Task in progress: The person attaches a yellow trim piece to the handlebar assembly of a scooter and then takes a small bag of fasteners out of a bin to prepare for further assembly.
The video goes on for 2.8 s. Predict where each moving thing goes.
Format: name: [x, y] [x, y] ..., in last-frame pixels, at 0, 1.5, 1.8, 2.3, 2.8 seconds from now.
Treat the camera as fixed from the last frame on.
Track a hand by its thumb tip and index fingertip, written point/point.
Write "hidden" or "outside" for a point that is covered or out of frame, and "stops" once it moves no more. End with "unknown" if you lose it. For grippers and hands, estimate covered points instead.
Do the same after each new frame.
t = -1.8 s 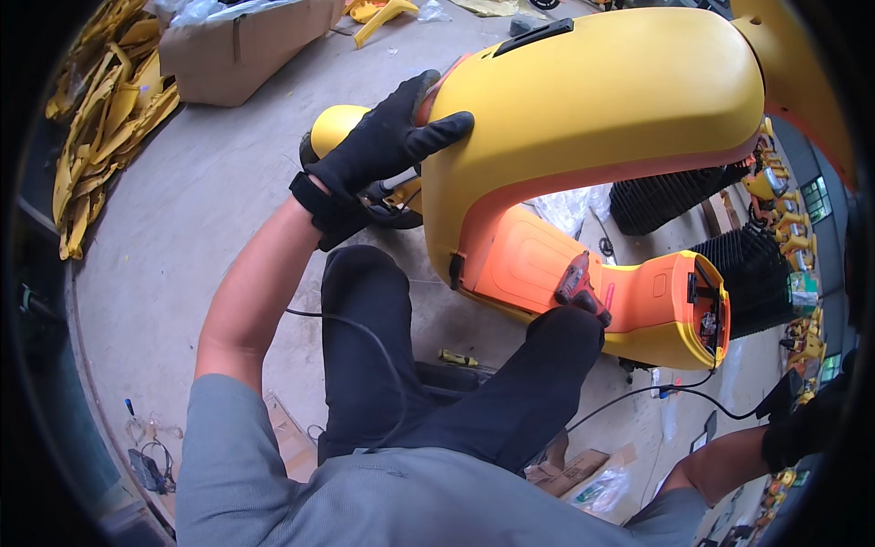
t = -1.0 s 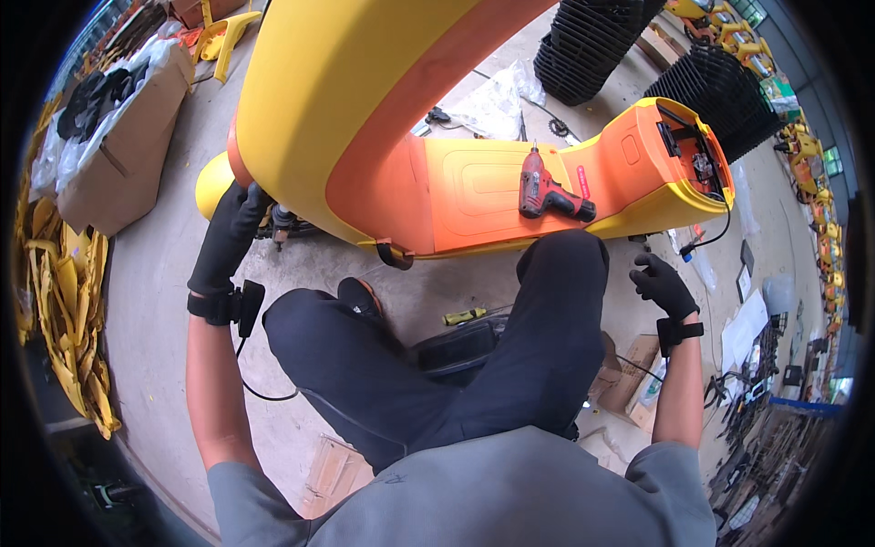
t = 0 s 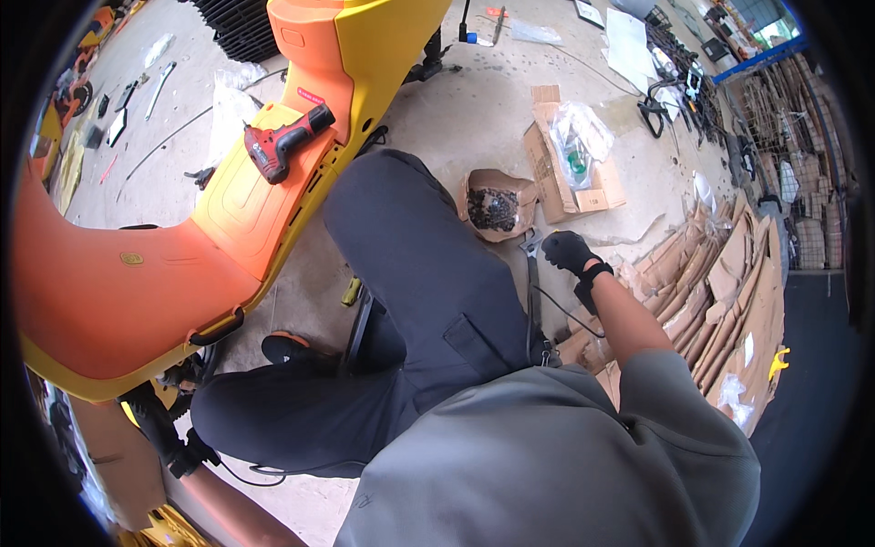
left hand: [139, 386]/[130, 371] [308, 183]/[308, 190] [296, 180]/[288, 183] [303, 177]/[303, 184] unknown
right hand: [548, 248]/[550, 259] [565, 188]/[567, 189] [723, 239]/[725, 244] [702, 356]/[721, 366] [710, 371]/[722, 391]

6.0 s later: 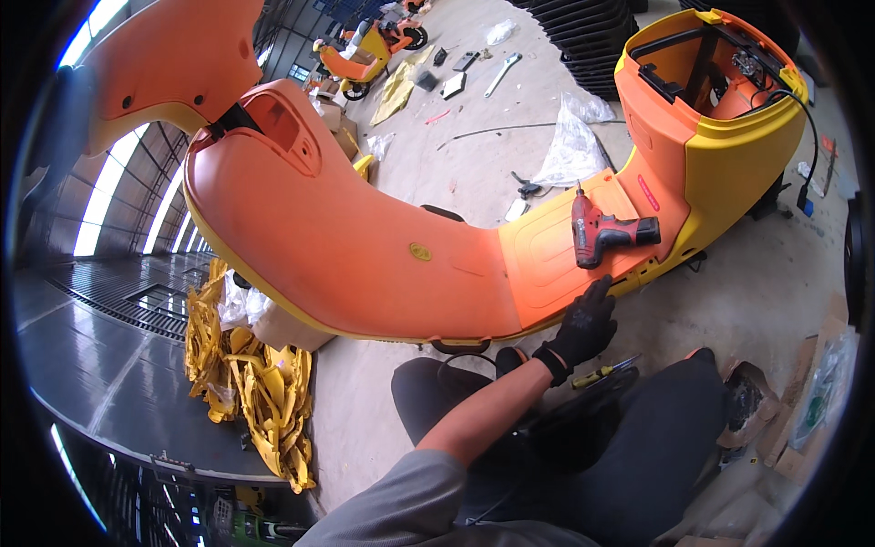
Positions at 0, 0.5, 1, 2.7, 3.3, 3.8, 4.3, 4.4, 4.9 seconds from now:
left hand: [612, 326]/[610, 304] [613, 323]/[611, 303] [594, 355]/[584, 336] unknown

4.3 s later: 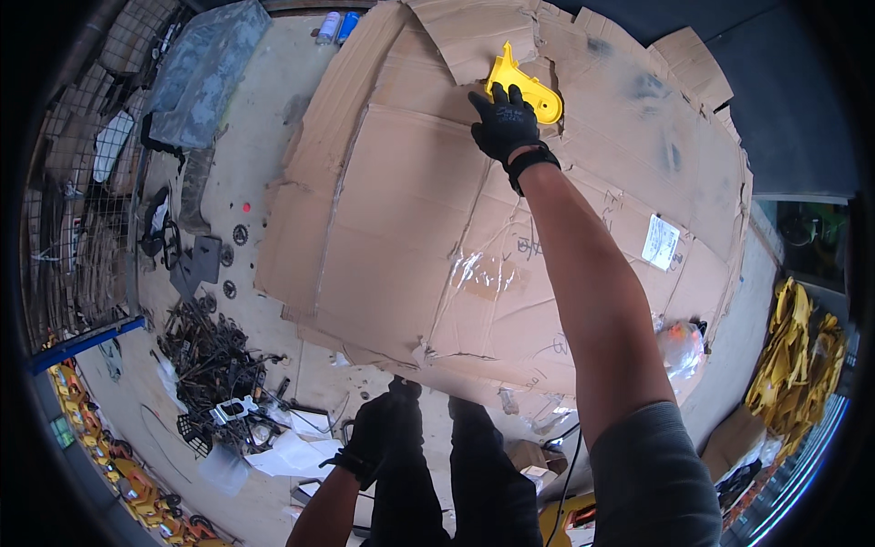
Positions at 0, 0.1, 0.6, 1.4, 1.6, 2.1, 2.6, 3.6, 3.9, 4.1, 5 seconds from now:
yellow plastic trim piece: [522, 86] [499, 91] [495, 397] [544, 513] [548, 521] [537, 527] [522, 538] outside outside outside outside
clear plastic bag with orange parts: [680, 349] [680, 349] [680, 349] [680, 349] [680, 349] [671, 392] [665, 375] [656, 405] stops
left hand: [394, 412]/[396, 403] [372, 430]/[370, 423] [370, 388]/[373, 390] [615, 390]/[600, 381] [651, 368]/[637, 362] [668, 367]/[664, 371] [653, 354]/[646, 349] [556, 490]/[563, 474] [544, 522]/[543, 513] outside outside
right hand: [468, 120]/[463, 94] [455, 118]/[456, 104] [490, 408]/[508, 377] [548, 505]/[561, 499] [549, 514]/[559, 507] [535, 518]/[543, 511] [512, 530]/[521, 526] outside outside outside outside

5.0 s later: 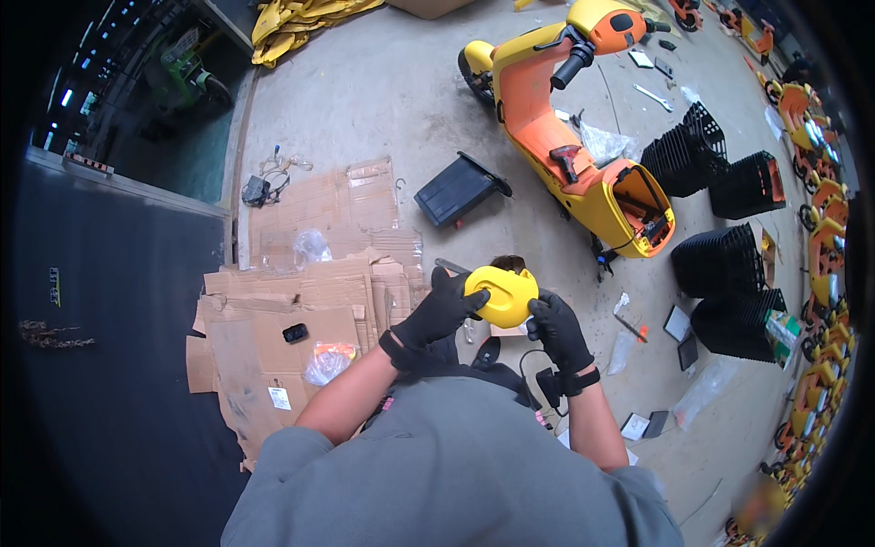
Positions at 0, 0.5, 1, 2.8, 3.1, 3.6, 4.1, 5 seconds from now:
yellow plastic trim piece: [502, 294] [559, 228] [564, 200] [555, 164] [584, 170] [601, 142] [616, 116] [604, 100]
left hand: [489, 293]/[493, 282] [429, 207]/[438, 210] [389, 184]/[396, 190] [505, 117]/[504, 122] [505, 51]/[505, 47] [521, 55]/[527, 39] [520, 49]/[529, 41] [537, 61]/[542, 33]
right hand: [535, 299]/[529, 296] [574, 240]/[553, 235] [586, 214]/[566, 209] [539, 160]/[538, 168] [570, 167]/[570, 176] [613, 157]/[613, 148] [610, 118]/[619, 116] [579, 106]/[608, 103]

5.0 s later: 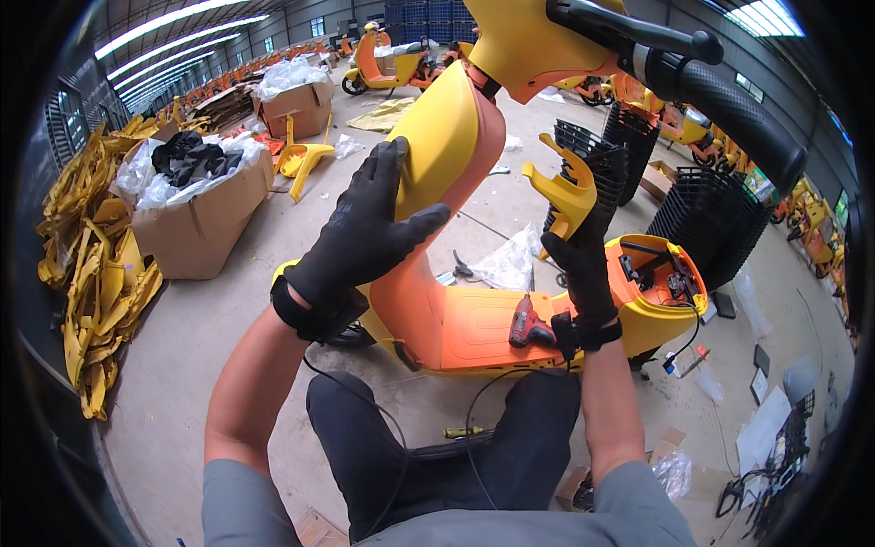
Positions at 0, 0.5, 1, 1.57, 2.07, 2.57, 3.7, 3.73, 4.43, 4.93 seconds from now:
yellow plastic trim piece: [569, 193] [521, 138] [501, 126] [490, 125] [481, 132] [494, 124] [485, 121] stops
left hand: [440, 213]/[402, 144] [478, 137]/[432, 70] [487, 140]/[442, 69] [471, 110]/[441, 73] [457, 96]/[433, 67] [450, 74]/[449, 66] [418, 82]/[434, 59] [424, 83]/[441, 62] [442, 68]/[434, 72] [436, 73]/[445, 69]
right hand: [545, 239]/[572, 194] [508, 180]/[533, 139] [491, 165]/[515, 125] [487, 170]/[504, 106] [477, 176]/[498, 116] [478, 170]/[519, 109] [470, 175]/[510, 107] [468, 175]/[510, 107] [458, 170]/[511, 108] [481, 154]/[512, 107]

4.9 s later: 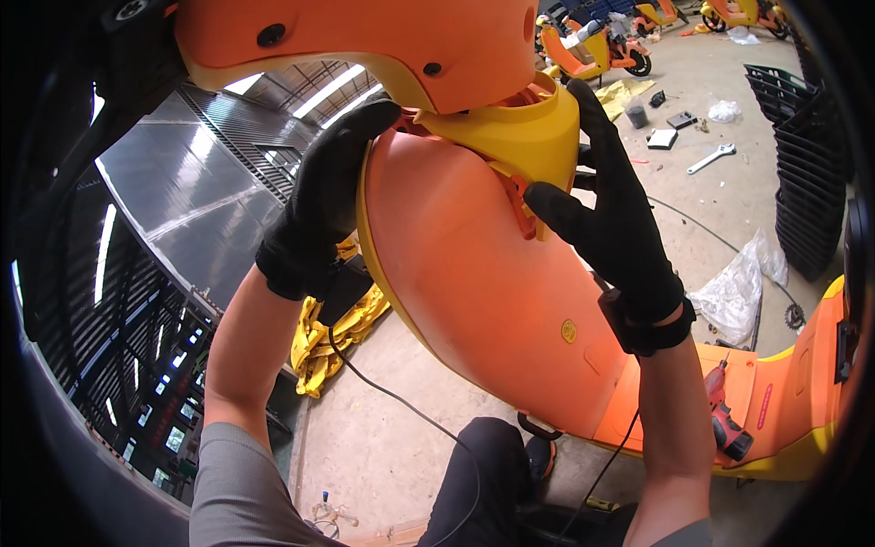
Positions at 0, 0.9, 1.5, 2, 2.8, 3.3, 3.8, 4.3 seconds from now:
yellow plastic trim piece: [526, 137] [523, 151] [532, 160] [531, 162] [521, 147] stops
left hand: [371, 139]/[406, 111] [416, 142]/[432, 96] [425, 152]/[435, 108] [426, 141]/[441, 119] [417, 126]/[430, 81] [410, 125]/[425, 93] [407, 125]/[424, 95] [413, 122]/[428, 99]
right hand: [534, 197]/[579, 86] [531, 208]/[577, 98] [527, 227]/[573, 104] [524, 233]/[571, 111] [527, 210]/[568, 89] [525, 200]/[571, 92] [517, 188]/[572, 91] [517, 185]/[574, 90]

